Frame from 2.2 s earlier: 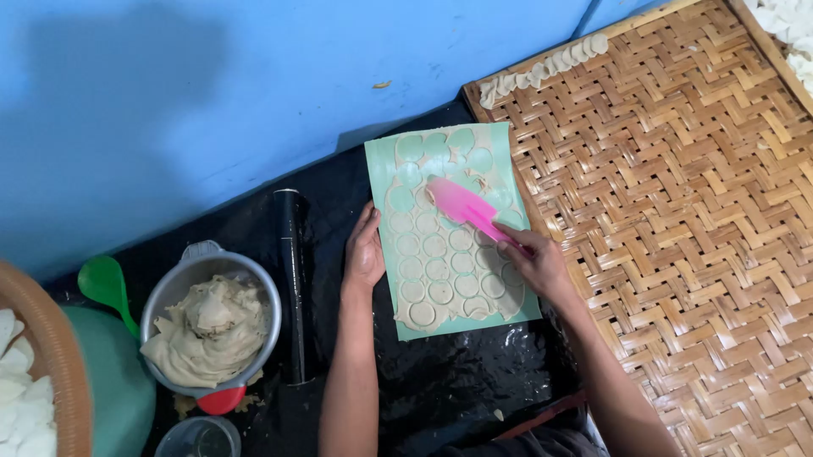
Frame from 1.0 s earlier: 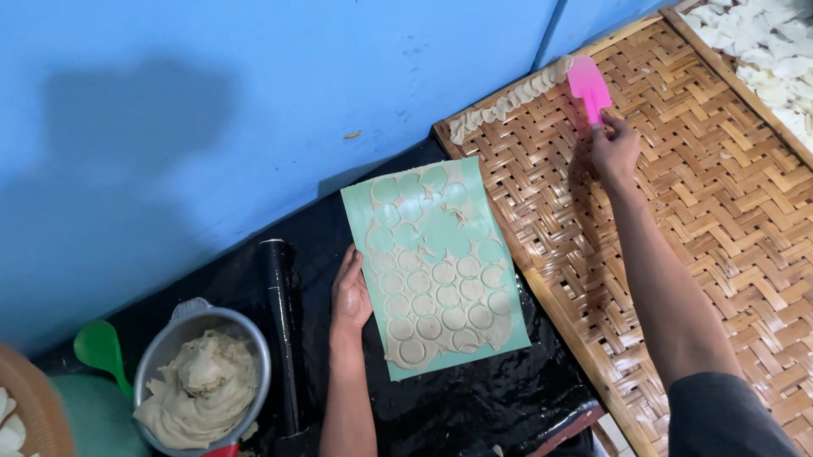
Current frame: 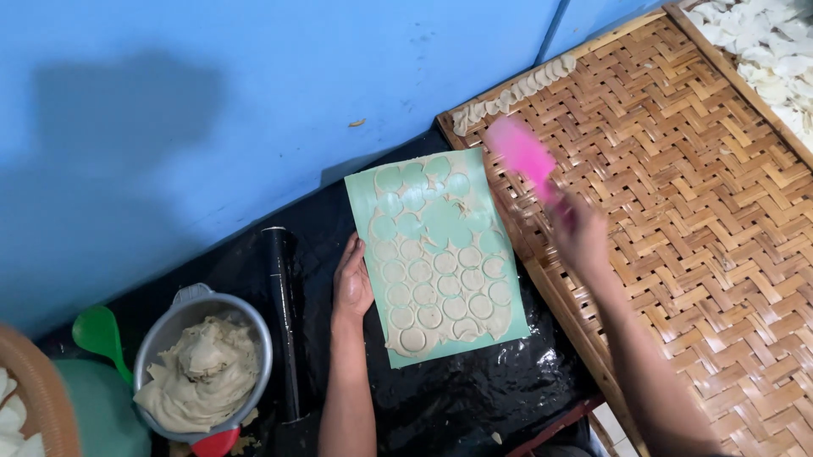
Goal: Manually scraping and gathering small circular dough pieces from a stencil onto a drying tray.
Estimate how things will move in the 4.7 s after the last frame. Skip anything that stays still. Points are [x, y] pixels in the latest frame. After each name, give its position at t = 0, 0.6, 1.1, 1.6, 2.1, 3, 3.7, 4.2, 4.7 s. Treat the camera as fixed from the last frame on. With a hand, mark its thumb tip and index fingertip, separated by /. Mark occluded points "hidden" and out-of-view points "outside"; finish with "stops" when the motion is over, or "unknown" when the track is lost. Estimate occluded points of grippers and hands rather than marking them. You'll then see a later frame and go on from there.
pink spatula: [526, 157] [460, 260] [456, 270] [462, 260] [460, 259] [459, 260] [448, 263] [543, 167] [604, 80]
round dough piece: [410, 250] [410, 250] [410, 250] [410, 250] [410, 250] [410, 250] [407, 252] [513, 138] [587, 53]
right hand: [551, 203]/[551, 182] [497, 298]/[494, 275] [499, 305]/[489, 281] [504, 293]/[496, 272] [497, 296]/[491, 272] [495, 298]/[491, 275] [491, 300]/[483, 281] [564, 213]/[564, 198] [610, 115]/[614, 106]

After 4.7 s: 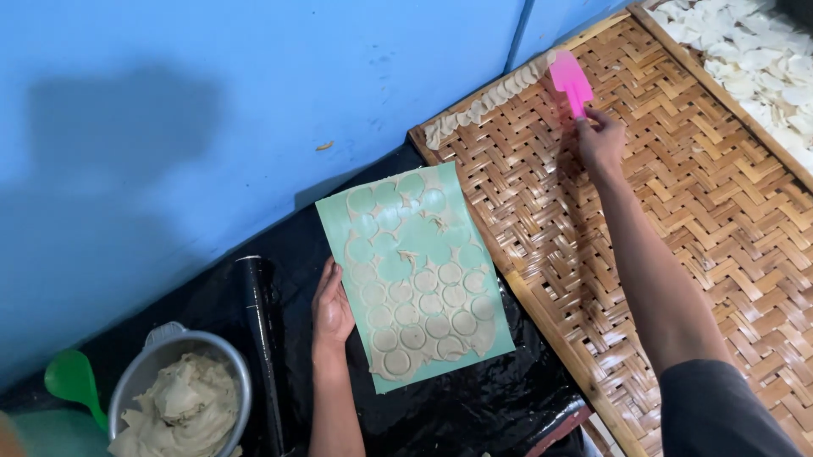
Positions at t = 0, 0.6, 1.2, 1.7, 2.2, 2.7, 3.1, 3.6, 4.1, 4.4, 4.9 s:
pink spatula: [573, 84] [583, 78] [514, 236] [494, 248] [438, 270] [432, 274] [446, 262] [441, 253] [451, 249] [445, 263] [427, 267]
green stencil sheet: [415, 275] [418, 275] [424, 277] [423, 259] [435, 257] stops
round dough piece: [554, 58] [541, 68] stops
round dough piece: [363, 274] [363, 274] [363, 274] [363, 274] [363, 274] [363, 274] [363, 274] [363, 274] [363, 274] [363, 274] [381, 267]
left hand: [336, 266]/[346, 248] [337, 267]/[348, 249] [349, 289]/[360, 269] [352, 275]/[365, 254] [358, 263]/[373, 246] stops
right hand: [581, 118]/[585, 108] [593, 124]/[598, 99] [536, 285]/[540, 260] [518, 303]/[521, 276] [476, 316]/[470, 289] [476, 314]/[464, 289] [482, 310]/[477, 282] [475, 298]/[470, 272] [480, 295]/[478, 272] [482, 307]/[479, 282] [461, 307]/[458, 282]

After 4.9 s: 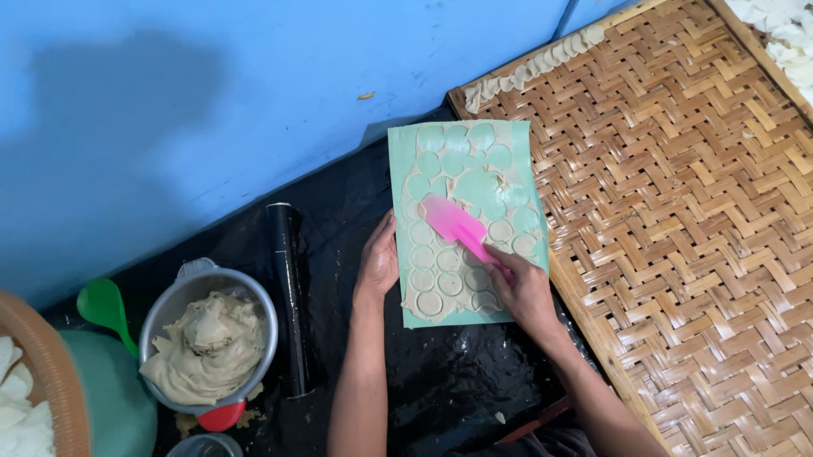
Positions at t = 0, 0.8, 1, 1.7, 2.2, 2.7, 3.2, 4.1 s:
pink spatula: [459, 226] [548, 161] [618, 98] [639, 53] [649, 45] [465, 245] [457, 247] [451, 245]
round dough piece: [426, 209] [525, 129] [601, 67] [615, 24] [611, 25] hidden hidden hidden
right hand: [489, 268]/[489, 244] [567, 211]/[567, 196] [624, 147]/[629, 132] [647, 89]/[651, 78] [660, 106]/[664, 70] [502, 290]/[497, 264] [492, 290]/[488, 264] [494, 284]/[485, 266]

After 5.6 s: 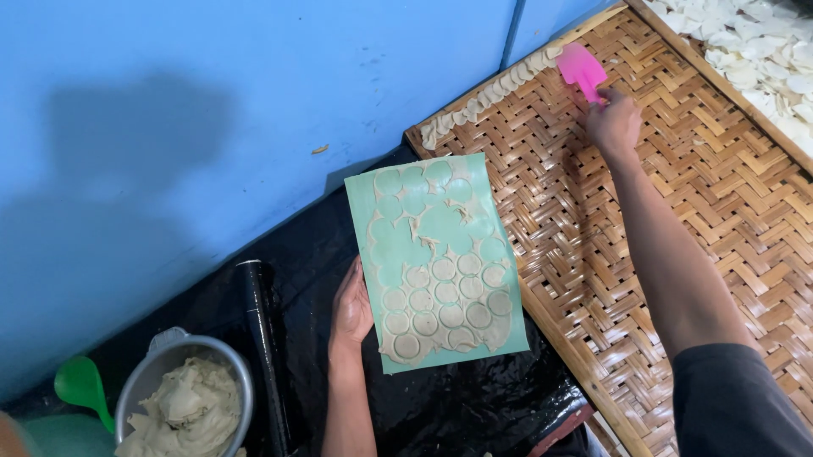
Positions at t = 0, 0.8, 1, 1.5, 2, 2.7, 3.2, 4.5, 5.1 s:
pink spatula: [583, 72] [518, 195] [512, 258] [518, 274] [517, 279] [508, 266] [558, 166] [589, 62] [532, 239]
round dough piece: [470, 264] [470, 264] [470, 264] [470, 264] [470, 264] [470, 248] [532, 139] [568, 51] [568, 51]
right hand: [595, 105]/[599, 91] [551, 238]/[551, 217] [545, 302]/[544, 279] [551, 320]/[550, 297] [550, 323]/[547, 301] [546, 312]/[542, 293] [576, 215]/[576, 196] [604, 104]/[609, 69] [556, 293]/[554, 265]

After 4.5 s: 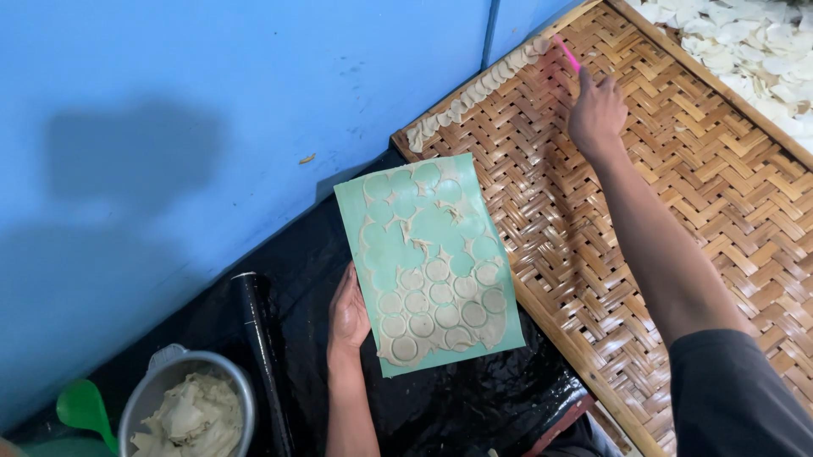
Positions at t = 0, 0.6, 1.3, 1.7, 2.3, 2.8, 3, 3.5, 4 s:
pink spatula: [567, 56] [521, 235] [493, 289] [488, 294] [487, 289] [506, 255] [494, 270] stops
right hand: [584, 96]/[586, 62] [548, 287]/[545, 259] [533, 336]/[527, 310] [533, 335]/[525, 311] [539, 328]/[526, 305] [541, 302]/[533, 278] [537, 312]/[530, 287] [529, 312]/[521, 288] [532, 316]/[526, 291]

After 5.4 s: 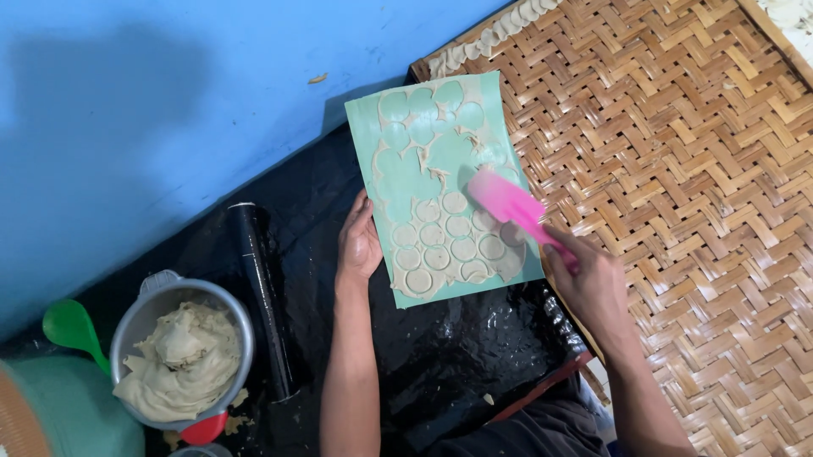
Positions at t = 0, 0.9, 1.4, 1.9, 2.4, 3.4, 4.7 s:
pink spatula: [511, 206] [529, 172] [635, 6] outside [614, 53] [517, 199] [448, 196]
green stencil sheet: [446, 189] [447, 189] [448, 190] [450, 191] [453, 210] [428, 225] [424, 229]
round dough piece: [455, 203] [489, 149] outside outside outside stops
round dough piece: [509, 206] [509, 206] [509, 206] [509, 206] [509, 206] [509, 206] [410, 184]
left hand: [369, 201]/[379, 181] [370, 200]/[380, 180] [372, 198]/[382, 178] [374, 199]/[384, 181] [363, 197]/[387, 185] [331, 216]/[345, 203] [332, 220]/[347, 208]
right hand: [551, 248]/[549, 228] [557, 225]/[551, 211] [637, 50]/[644, 40] [637, 26]/[642, 14] [620, 115]/[629, 91] [550, 229]/[549, 209] [487, 223]/[477, 200]

